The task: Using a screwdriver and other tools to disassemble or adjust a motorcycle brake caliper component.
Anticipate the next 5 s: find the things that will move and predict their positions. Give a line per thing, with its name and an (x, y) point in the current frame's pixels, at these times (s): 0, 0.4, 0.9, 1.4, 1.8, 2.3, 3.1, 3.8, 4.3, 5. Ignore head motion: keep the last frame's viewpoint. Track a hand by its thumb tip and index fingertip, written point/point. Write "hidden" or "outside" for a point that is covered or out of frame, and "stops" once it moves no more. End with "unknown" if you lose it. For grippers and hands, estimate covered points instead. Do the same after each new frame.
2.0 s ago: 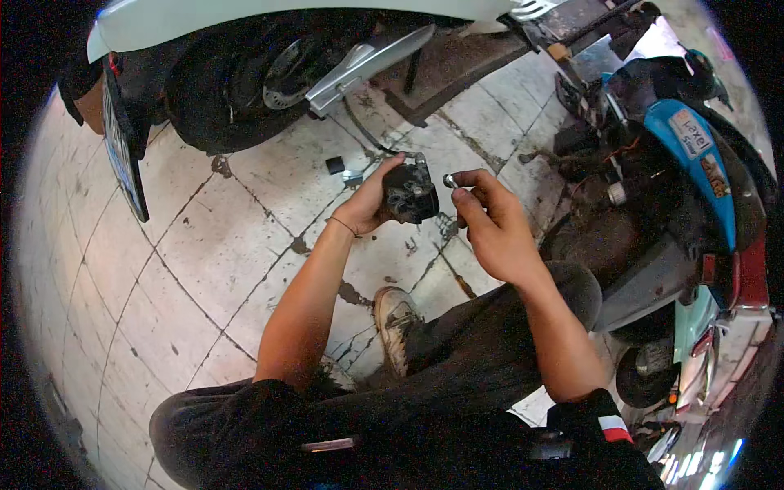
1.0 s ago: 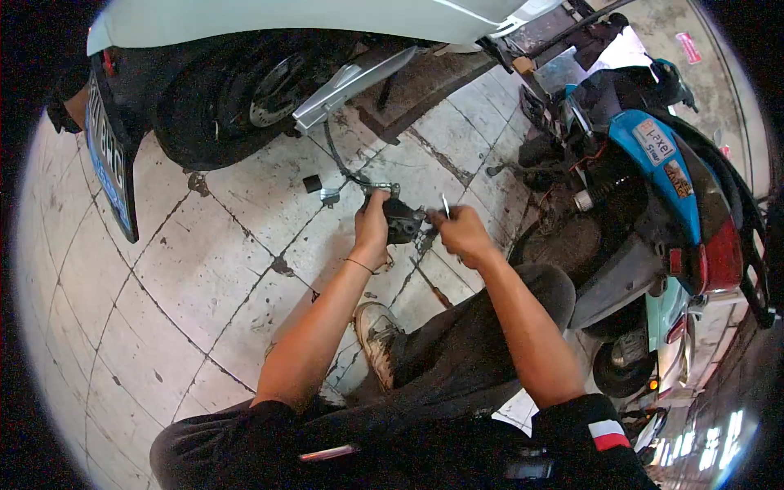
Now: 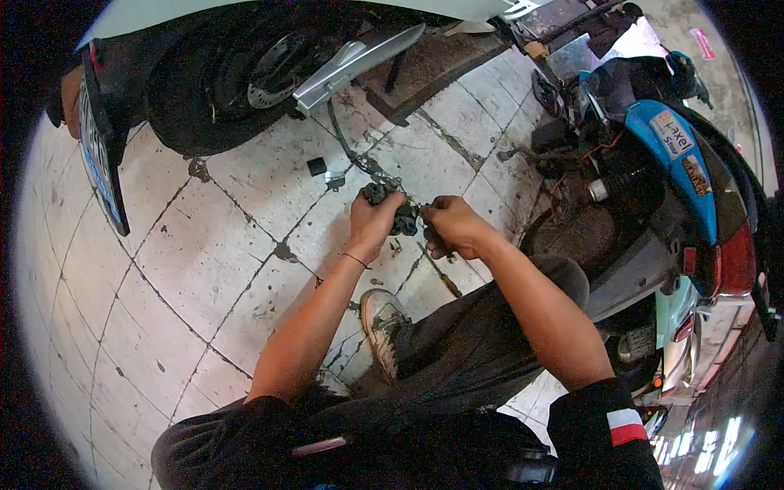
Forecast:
black brake caliper: (397, 212) (393, 209) (380, 220) (355, 229) (328, 233) (341, 225) (390, 195) stops
small silver wrench: (423, 212) (421, 218) (407, 237) (403, 234) (369, 236) (386, 224) (415, 190) hidden hidden hidden
long screwdriver with yellow and black handle: (441, 273) (441, 273) (441, 273) (441, 273) (441, 273) (443, 270) (447, 264) (437, 220) (449, 214) (436, 220)
left hand: (399, 190)/(394, 192) (403, 200)/(391, 198) (391, 218)/(392, 208) (360, 209)/(362, 215) (336, 210)/(318, 211) (346, 196)/(346, 214) (389, 168)/(392, 178) (390, 162)/(393, 169) (393, 163)/(392, 172) (391, 163)/(382, 175)
right hand: (419, 203)/(422, 218) (417, 213)/(422, 230) (409, 265)/(417, 264) (423, 242)/(431, 237) (386, 238)/(386, 231) (414, 240)/(426, 215) (455, 284)/(458, 273) (456, 248)/(452, 228) (466, 223)/(466, 218) (454, 245)/(447, 221)

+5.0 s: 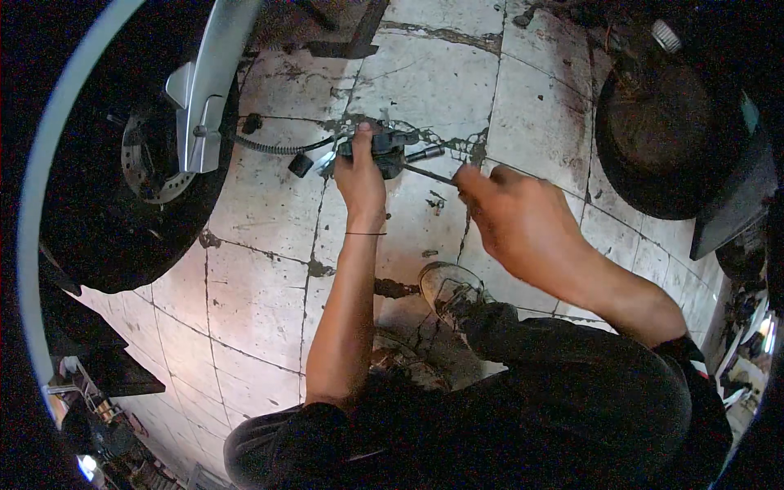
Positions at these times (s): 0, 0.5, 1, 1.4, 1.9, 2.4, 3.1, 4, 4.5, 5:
black brake caliper: (386, 149) (381, 156) (370, 162) (374, 165) (374, 164) (373, 166) (379, 180) (380, 180) (367, 178) (363, 178)
small silver wrench: hidden hidden (365, 128) (371, 127) (379, 126) (379, 131) (401, 141) (410, 160) (402, 167) (395, 173)
long screwdriver with yellow and black handle: (446, 180) (423, 194) (408, 209) (412, 203) (412, 212) (409, 218) (450, 139) (513, 174) stops
left hand: (364, 120)/(373, 132) (357, 130)/(361, 142) (344, 141)/(352, 144) (352, 144)/(356, 148) (348, 143)/(354, 146) (347, 147)/(352, 152) (353, 148)/(363, 152) (354, 156)/(359, 161) (353, 161)/(347, 162) (348, 165)/(342, 164)
right hand: (487, 207)/(464, 173) (464, 226)/(439, 188) (428, 234)/(415, 213) (441, 229)/(426, 205) (422, 230)/(419, 211) (418, 230)/(411, 221) (454, 147)/(443, 125) (418, 166)/(425, 145) (390, 168)/(408, 152) (385, 169)/(412, 143)

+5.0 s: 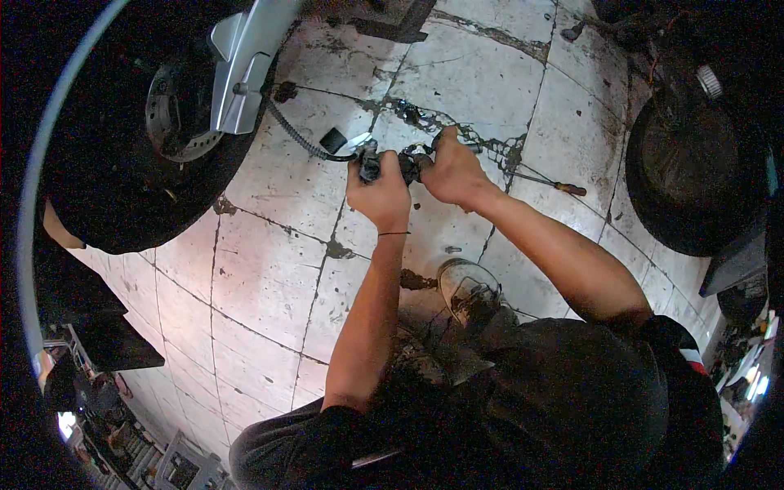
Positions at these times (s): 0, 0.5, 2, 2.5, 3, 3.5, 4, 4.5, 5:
black brake caliper: (397, 165) (398, 173) (397, 183) (389, 190) (374, 181) (366, 178) (365, 174) (370, 170) (367, 177)
small silver wrench: (431, 166) (422, 171) hidden (549, 217) stops
long screwdriver with yellow and black handle: (546, 184) (546, 184) (546, 184) (544, 172) (543, 163) (426, 196) (406, 183) (390, 197) (380, 192)
left hand: (384, 150)/(376, 148) (389, 149)/(384, 156) (432, 181)/(379, 158) (424, 194)/(360, 163) (405, 182)/(347, 165) (395, 174)/(337, 163) (393, 171)/(337, 158) (394, 169)/(341, 156) (389, 178)/(342, 157)
right hand: (420, 160)/(449, 138) (427, 167)/(438, 150) (498, 182)/(502, 167) (518, 169)/(518, 146) (547, 181)/(545, 166) (460, 202)/(443, 194) (431, 184)/(422, 178) (442, 234)/(419, 198) (430, 219)/(414, 192)

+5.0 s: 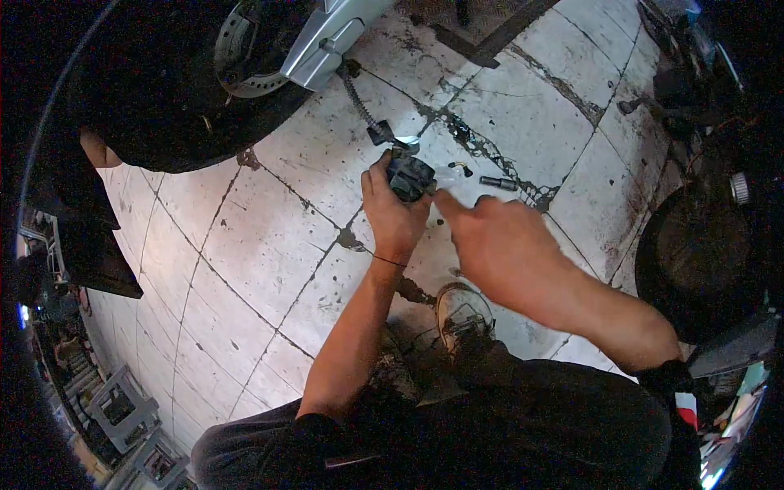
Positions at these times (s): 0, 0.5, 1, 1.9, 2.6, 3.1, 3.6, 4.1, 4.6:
black brake caliper: (409, 176) (405, 177) (401, 177) (410, 178) (403, 183) (439, 201) (461, 184) stops
long screwdriver with yellow and black handle: (432, 195) (429, 192) (427, 193) (467, 201) (455, 211) (520, 230) (542, 228) (555, 209) (542, 200)
left hand: (428, 185)/(392, 148) (423, 186)/(389, 151) (423, 183)/(389, 150) (428, 182)/(392, 151) (424, 186)/(386, 154) (423, 199)/(411, 157) (442, 113)/(455, 135) (433, 110)/(450, 132) (437, 124)/(450, 138)
right hand: (467, 237)/(458, 206) (464, 227)/(447, 190) (458, 236)/(451, 205) (491, 212)/(483, 202) (483, 233)/(474, 216) (541, 255)/(529, 235) (571, 255)/(558, 240) (587, 236)/(573, 221) (584, 251)/(569, 219)

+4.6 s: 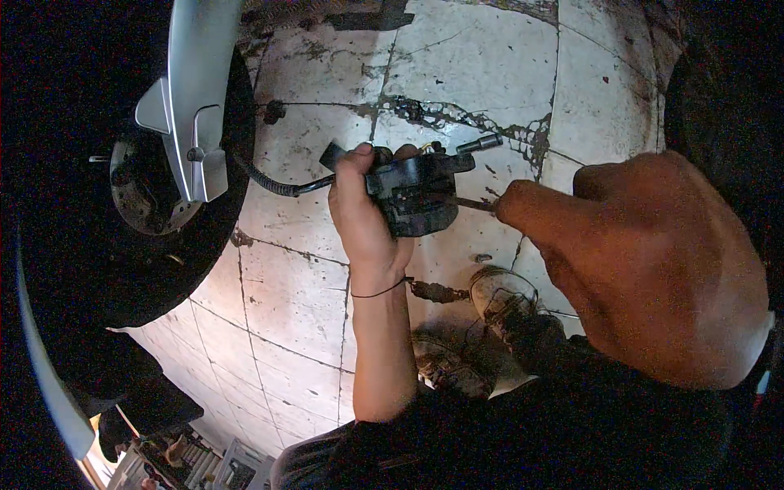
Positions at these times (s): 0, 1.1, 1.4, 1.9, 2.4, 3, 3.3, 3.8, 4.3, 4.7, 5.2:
black brake caliper: (414, 195) (407, 209) (407, 215) (401, 224) (401, 218) (401, 226) (392, 241) (402, 237) (396, 245) (392, 248) (392, 242)
long screwdriver with yellow and black handle: (483, 206) (489, 225) (521, 224) (552, 248) (553, 233) (561, 231) (540, 247) (554, 252) (548, 259) (539, 274) (541, 267)
left hand: (348, 148)/(373, 150) (340, 169)/(369, 166) (349, 174)/(367, 171) (322, 181)/(367, 168) (316, 176)/(375, 154) (293, 186)/(359, 164) (336, 269)/(342, 172) (367, 249)/(348, 184) (351, 244)/(352, 174) (360, 250)/(342, 194) (362, 245)/(339, 191)
right hand: (575, 243)/(537, 207) (576, 241)/(553, 227) (600, 238)/(577, 221) (622, 260)/(599, 240) (628, 255)/(602, 240) (613, 224)/(594, 222) (592, 242)/(574, 240) (604, 269)/(588, 253) (601, 267)/(586, 253) (612, 300)/(589, 276) (620, 299)/(596, 271)

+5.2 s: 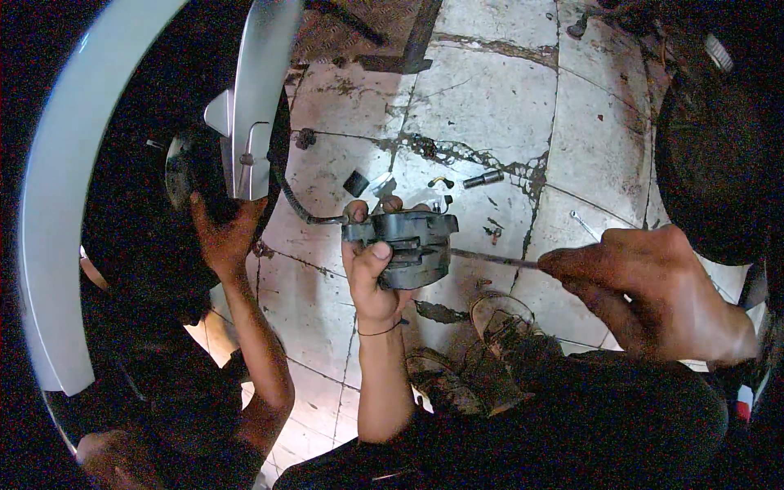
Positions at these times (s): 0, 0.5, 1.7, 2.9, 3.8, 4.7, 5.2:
black brake caliper: (405, 247) (407, 250) (407, 246) (416, 240) (413, 221) (403, 204) (374, 198)
long screwdriver with yellow and black handle: (522, 263) (526, 269) (520, 264) (538, 256) (521, 218) (527, 191) (535, 153)
left hand: (381, 245)/(366, 205) (378, 246)/(367, 206) (388, 243)/(363, 197) (385, 237)/(374, 192) (395, 218)/(374, 186) (367, 203)/(369, 177) (340, 204)/(350, 175)
right hand: (593, 291)/(567, 265) (582, 290)/(562, 271) (579, 281)/(558, 266) (588, 245)/(572, 253) (565, 210)/(551, 206) (549, 174)/(535, 183) (565, 172)/(553, 167)

